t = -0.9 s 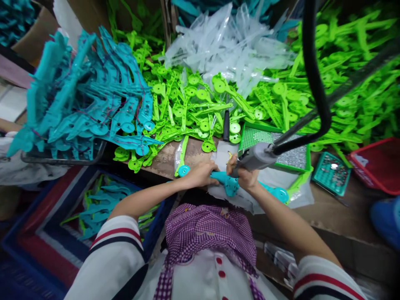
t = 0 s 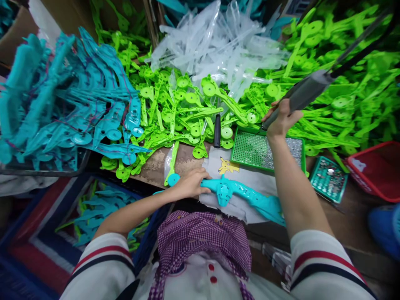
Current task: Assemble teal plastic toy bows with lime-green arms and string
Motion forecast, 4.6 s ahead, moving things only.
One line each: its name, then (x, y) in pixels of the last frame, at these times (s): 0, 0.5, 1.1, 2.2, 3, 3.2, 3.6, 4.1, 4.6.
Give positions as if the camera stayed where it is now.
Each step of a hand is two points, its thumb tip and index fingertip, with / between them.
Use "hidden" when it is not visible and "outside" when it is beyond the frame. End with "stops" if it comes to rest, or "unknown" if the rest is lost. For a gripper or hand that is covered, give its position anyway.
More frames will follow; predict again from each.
grey electric screwdriver: (298, 97) (301, 97) (301, 195) (270, 197) (314, 108) (298, 106) (303, 110) (303, 110) (366, 176)
right hand: (283, 99)/(274, 106) (286, 98)/(275, 104) (276, 208)/(251, 187) (244, 197)/(235, 182) (293, 113)/(284, 116) (280, 110)/(276, 113) (286, 112)/(277, 117) (286, 114)/(276, 118) (357, 167)/(310, 155)

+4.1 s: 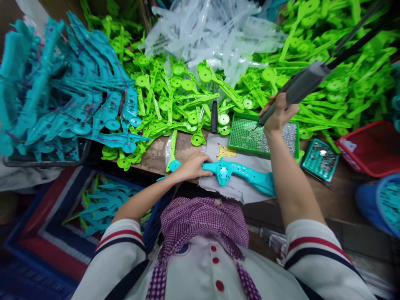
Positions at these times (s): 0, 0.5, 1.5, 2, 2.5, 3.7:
grey electric screwdriver: (296, 90) (348, 143) (297, 149) (327, 124) (292, 92) hidden
right hand: (280, 94)/(271, 101) (339, 135)/(300, 131) (276, 157)/(261, 154) (314, 123)/(279, 121) (279, 94)/(270, 102) unknown

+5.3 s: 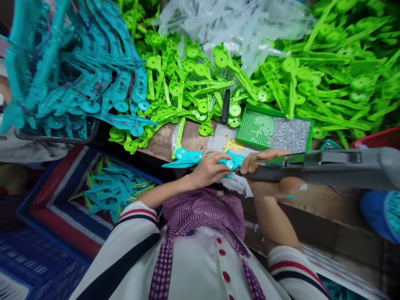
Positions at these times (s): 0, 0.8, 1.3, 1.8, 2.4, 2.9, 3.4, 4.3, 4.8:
grey electric screwdriver: (319, 171) (335, 166) (301, 148) (312, 157) (254, 129) (263, 126) (307, 88) (302, 77) (282, 124)
left hand: (231, 173)/(230, 172) (237, 168)/(242, 156) (208, 163)/(210, 153) (211, 165)/(213, 152) (184, 149)/(176, 142) (188, 156)/(180, 148) (190, 156)/(182, 148) (192, 155)/(181, 148) (193, 155)/(183, 148)
right hand: (295, 188)/(256, 157) (324, 170)/(286, 152) (276, 155)/(264, 148) (305, 159)/(279, 145) (236, 136)/(228, 132) (246, 127)/(236, 125) (303, 87)/(288, 101) (288, 79)/(278, 88) (310, 121)/(258, 113)

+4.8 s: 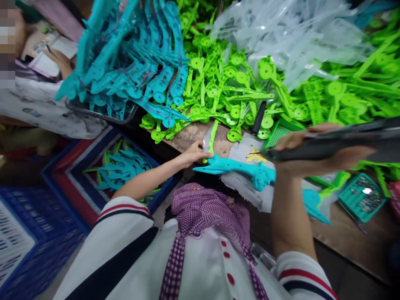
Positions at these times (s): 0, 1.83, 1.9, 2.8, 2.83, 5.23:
grey electric screwdriver: (338, 145) hidden (361, 116) (359, 105) (358, 104) hidden
left hand: (216, 157)/(206, 148) (203, 170)/(201, 166) (203, 169)/(201, 165) (204, 171)/(199, 166) (203, 171)/(200, 166) (201, 166)/(199, 165)

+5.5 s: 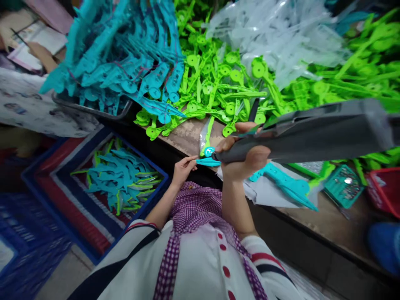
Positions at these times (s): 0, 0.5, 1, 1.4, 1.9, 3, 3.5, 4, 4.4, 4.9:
grey electric screwdriver: (303, 137) (350, 107) (351, 88) (343, 92) (345, 94) (292, 141) (293, 139) (295, 137) (296, 136) (264, 134)
teal toy bow with lime-green arms: (258, 171) (255, 169) (256, 169) (256, 169) (256, 170) (251, 165) (247, 169) (252, 166) (254, 166) (258, 167)
left hand: (199, 162)/(198, 160) (197, 161)/(197, 160) (196, 161)/(196, 160) (197, 161)/(196, 161) (195, 161)/(193, 158) (230, 164)/(228, 157) (233, 170)/(234, 168) (234, 163)/(235, 158) (221, 171)/(224, 153) (221, 169)/(224, 153)
right hand: (247, 151)/(228, 132) (336, 104)/(317, 112) (332, 92)/(319, 99) (326, 95)/(314, 100) (333, 91)/(318, 98) (286, 148)/(257, 138) unknown

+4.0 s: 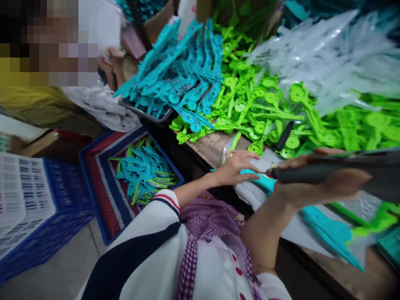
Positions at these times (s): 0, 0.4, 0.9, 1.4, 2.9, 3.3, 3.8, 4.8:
grey electric screwdriver: (333, 165) (335, 164) (295, 156) (284, 160) outside (385, 179) (306, 161) outside
left hand: (255, 180)/(258, 175) (239, 185)/(246, 169) (239, 184)/(245, 169) (238, 182)/(243, 168) (258, 185)/(261, 178) stops

